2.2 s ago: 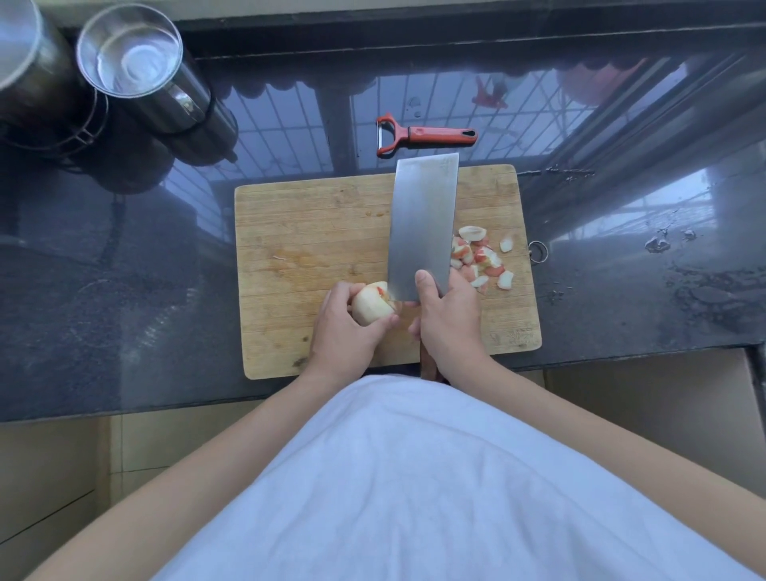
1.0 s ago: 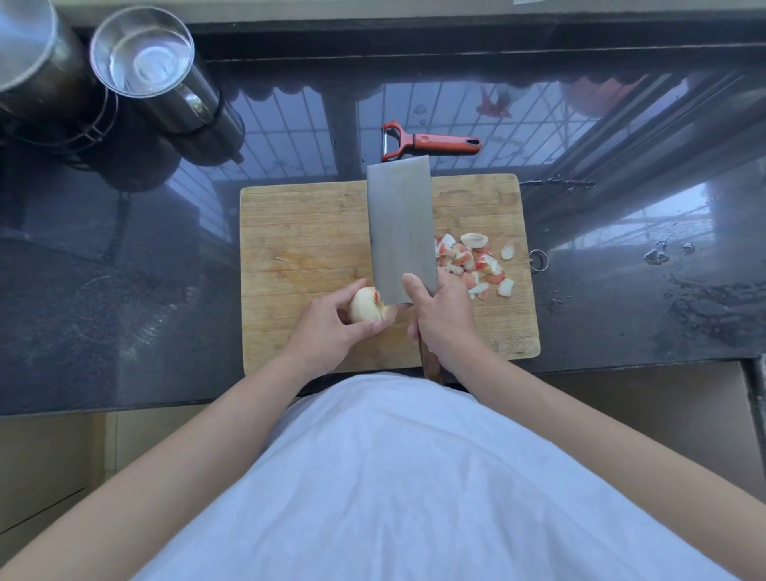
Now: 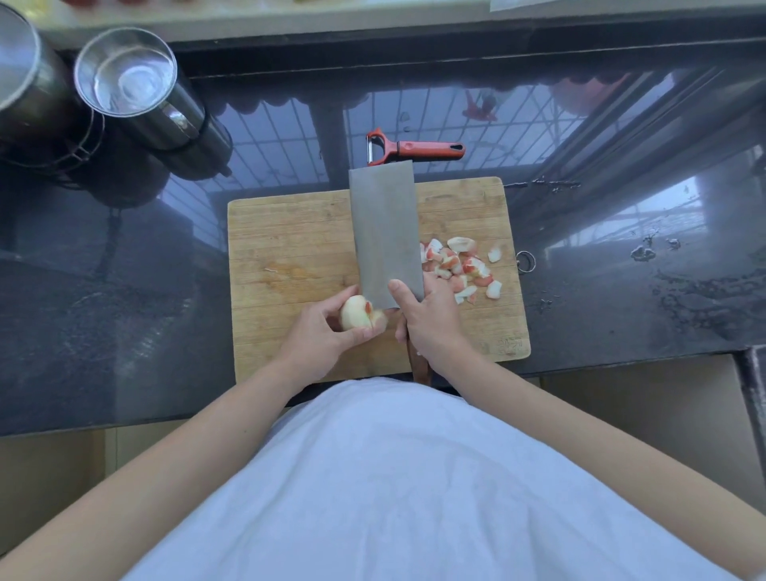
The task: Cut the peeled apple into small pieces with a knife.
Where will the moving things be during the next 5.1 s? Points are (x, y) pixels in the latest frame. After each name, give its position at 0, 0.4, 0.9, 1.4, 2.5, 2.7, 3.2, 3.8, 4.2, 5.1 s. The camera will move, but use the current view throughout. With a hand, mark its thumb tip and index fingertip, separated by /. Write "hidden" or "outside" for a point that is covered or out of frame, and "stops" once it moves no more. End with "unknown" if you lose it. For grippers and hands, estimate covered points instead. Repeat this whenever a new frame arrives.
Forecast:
steel cleaver with wooden handle: (389, 248) (393, 255) (463, 238) (462, 252) (511, 270) (485, 272) (415, 278) (411, 293) (408, 304) (354, 307)
peeled apple: (357, 314) (356, 312) (364, 313) (364, 321) (363, 329) (363, 330) (359, 336) (350, 324) (351, 309) (351, 308)
left hand: (381, 330)/(363, 288) (383, 323)/(361, 282) (365, 327)/(364, 304) (368, 329)/(358, 327) (398, 232)/(411, 211) (358, 304)/(342, 288) (371, 339)/(348, 320) (353, 336)/(341, 295) (340, 299)/(342, 278) (350, 294)/(338, 296)
right hand: (397, 280)/(393, 285) (398, 280)/(393, 281) (460, 263)/(452, 260) (464, 276)/(458, 272) (511, 294)/(502, 296) (489, 299)/(481, 308) (435, 313)/(445, 339) (439, 327)/(456, 352) (436, 331)/(447, 355) (416, 346)/(409, 350)

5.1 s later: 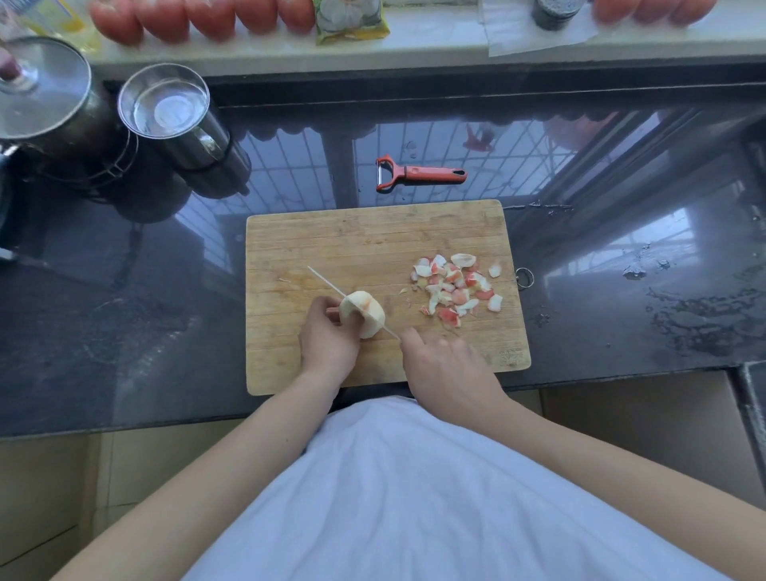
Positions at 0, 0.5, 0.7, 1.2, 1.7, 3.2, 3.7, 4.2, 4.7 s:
steel cleaver with wooden handle: (365, 311) (354, 307) (353, 307) (344, 304) (350, 294) (378, 317) (383, 326) (394, 335) (375, 326)
peeled apple: (361, 314) (363, 311) (364, 310) (363, 309) (364, 310) (362, 332) (363, 328) stops
left hand: (360, 302)/(348, 305) (357, 309)/(350, 299) (356, 308)/(349, 299) (361, 309)/(349, 303) (362, 307)/(352, 299) (367, 335)/(359, 349) (371, 325)/(356, 331) stops
right hand: (422, 350)/(416, 353) (424, 355)/(416, 358) (421, 354)/(413, 353) (411, 349)/(403, 345) (403, 333)/(396, 326) (423, 354)/(431, 360) (437, 373)/(441, 376) (455, 386)/(453, 383) (445, 372)/(435, 364)

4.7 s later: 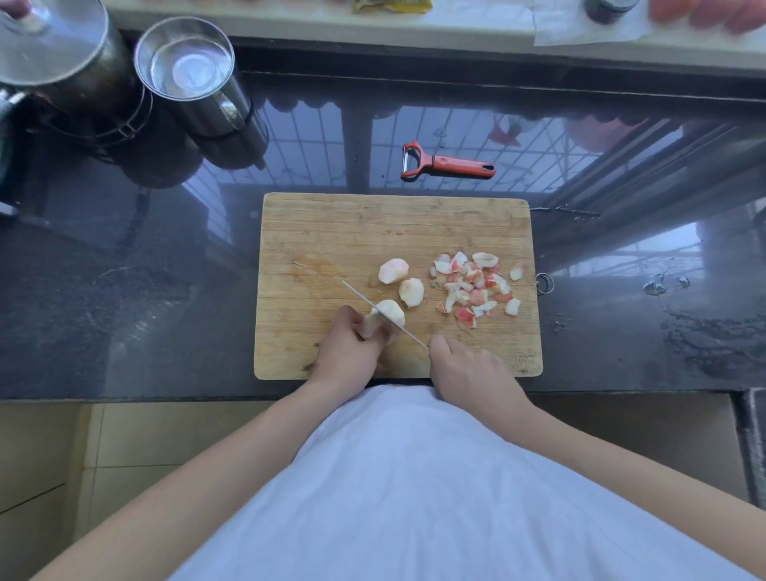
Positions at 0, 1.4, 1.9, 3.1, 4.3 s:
steel cleaver with wooden handle: (393, 321) (392, 287) (411, 273) (373, 300) (361, 282)
peeled apple: (383, 320) (370, 347) (373, 351) (353, 314) (351, 299)
left hand: (394, 319)/(369, 327) (351, 348)/(368, 324) (358, 357)/(384, 333) (336, 309)/(336, 313) (347, 292)/(342, 304)
right hand: (460, 374)/(453, 367) (420, 316)/(428, 326) (433, 303)/(438, 313) (417, 335)/(424, 342) (405, 323)/(404, 332)

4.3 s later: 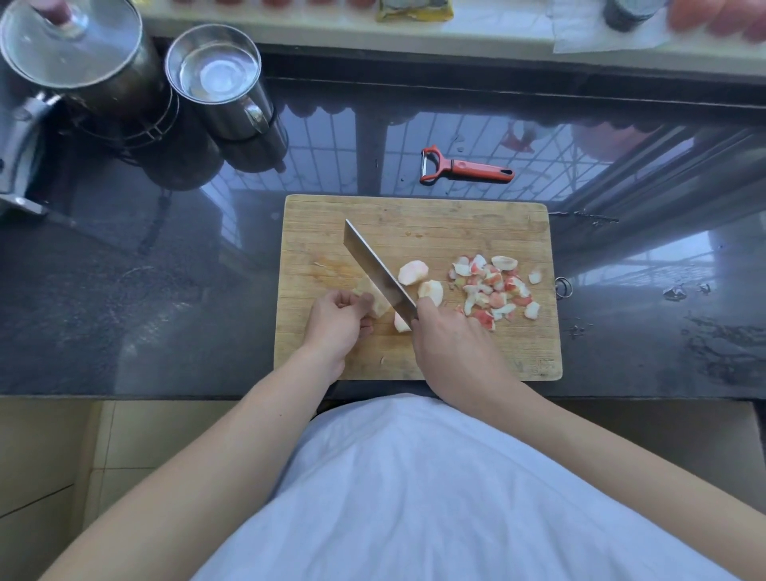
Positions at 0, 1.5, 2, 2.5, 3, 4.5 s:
steel cleaver with wooden handle: (385, 281) (382, 298) (384, 304) (368, 288) (362, 280) (328, 242)
peeled apple: (372, 300) (372, 298) (371, 297) (369, 292) (365, 288) (340, 255)
left hand: (368, 293)/(363, 305) (363, 291)/(360, 303) (359, 291)/(356, 303) (355, 287)/(354, 296) (353, 282)/(354, 291) (327, 253)/(327, 254)
right hand: (428, 323)/(428, 331) (423, 348)/(419, 352) (435, 361)/(422, 356) (421, 353)/(408, 341) (415, 350)/(398, 329) (391, 287)/(369, 278)

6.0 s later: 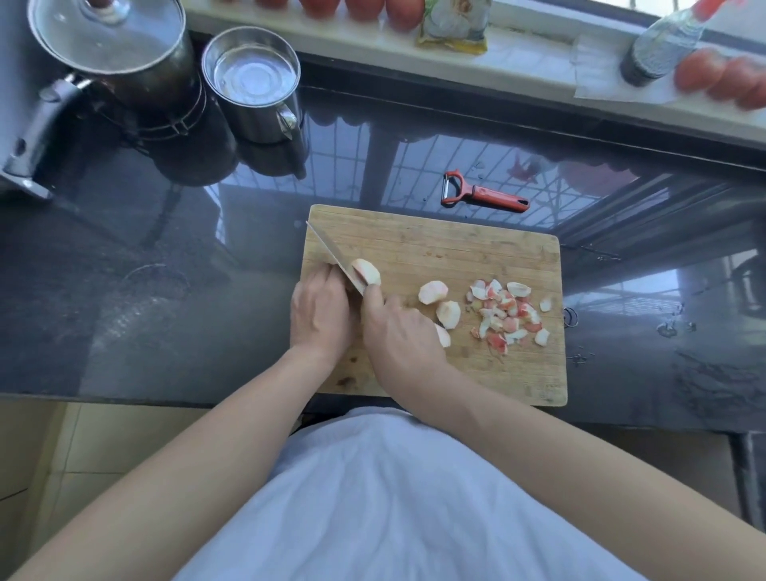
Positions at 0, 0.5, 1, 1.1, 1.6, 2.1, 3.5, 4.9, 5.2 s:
steel cleaver with wooden handle: (346, 267) (383, 266) (378, 270) (373, 269) (377, 270) (382, 268) (370, 278) (400, 300) (390, 315)
peeled apple: (356, 280) (361, 281) (363, 289) (364, 291) (360, 291) (361, 291) (365, 284) (341, 336) (330, 329)
left hand: (353, 290)/(345, 288) (364, 294)/(359, 273) (363, 299)/(364, 285) (362, 299)/(362, 290) (363, 299)/(357, 295) (361, 303)/(353, 299) (370, 293)/(358, 284) (333, 342)/(339, 333) (333, 335)/(314, 344)
right hand: (392, 322)/(379, 307) (404, 291)/(397, 281) (403, 297)/(400, 289) (404, 301)/(402, 296) (404, 295)/(394, 281) (410, 289)/(401, 284) (423, 334)/(416, 316) (422, 332)/(429, 336) (414, 345)/(428, 360)

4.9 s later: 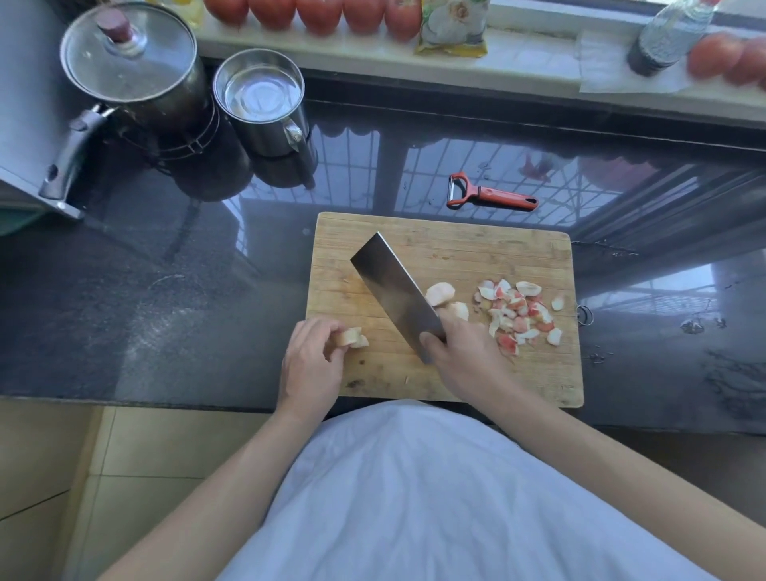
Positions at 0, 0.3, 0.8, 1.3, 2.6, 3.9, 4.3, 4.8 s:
steel cleaver with wooden handle: (403, 302) (394, 317) (358, 326) (358, 326) (380, 319) (466, 320) (414, 288) (453, 326)
peeled apple: (348, 339) (337, 332) (347, 330) (347, 330) (335, 341) (324, 335) (312, 320) (328, 311)
oval apple slice: (439, 294) (439, 294) (439, 294) (439, 294) (439, 294) (439, 294) (405, 267) (401, 265)
round apple slice: (457, 311) (457, 311) (457, 311) (457, 311) (457, 311) (457, 311) (398, 289) (391, 286)
thick apple wedge: (437, 334) (437, 334) (437, 334) (437, 334) (437, 334) (437, 334) (367, 315) (365, 315)
left hand: (341, 345)/(346, 337) (340, 338)/(321, 347) (353, 329)/(333, 339) (350, 325)/(337, 347) (322, 347)/(319, 364) (308, 342)/(322, 344) (301, 326)/(313, 323) (318, 314)/(327, 316)
right hand: (426, 333)/(434, 336) (419, 346)/(433, 361) (415, 362)/(414, 364) (419, 363)/(413, 362) (410, 348)/(416, 354) (459, 366)/(449, 372) (402, 318)/(392, 315) (457, 361)/(442, 355)

